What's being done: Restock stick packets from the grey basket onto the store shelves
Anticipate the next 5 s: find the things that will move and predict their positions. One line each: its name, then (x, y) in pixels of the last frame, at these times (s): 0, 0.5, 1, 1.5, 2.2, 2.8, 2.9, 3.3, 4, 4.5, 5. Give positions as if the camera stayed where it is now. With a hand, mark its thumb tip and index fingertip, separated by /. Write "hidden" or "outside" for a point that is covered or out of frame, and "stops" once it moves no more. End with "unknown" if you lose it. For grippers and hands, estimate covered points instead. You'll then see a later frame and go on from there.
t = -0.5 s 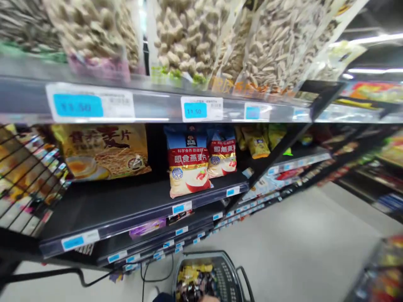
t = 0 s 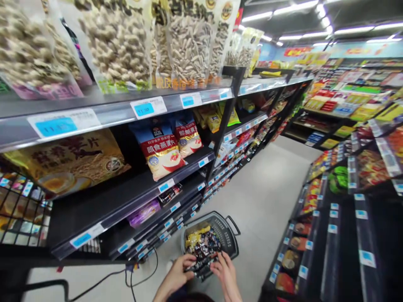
dark brown stick packet: (203, 263) outside outside outside outside (217, 294) (218, 293) (208, 284) (199, 284) (199, 267) (185, 259)
left hand: (198, 281)/(197, 263) outside outside outside outside outside outside outside (196, 278)/(195, 280) (198, 267)/(197, 268) (189, 258)/(187, 257)
right hand: (220, 256)/(222, 254) outside outside/(265, 299) outside outside/(240, 294) (222, 294)/(221, 285) (222, 292)/(221, 282) (208, 292)/(208, 292) (204, 284)/(203, 284) (203, 269)/(202, 273) (199, 280)/(197, 279)

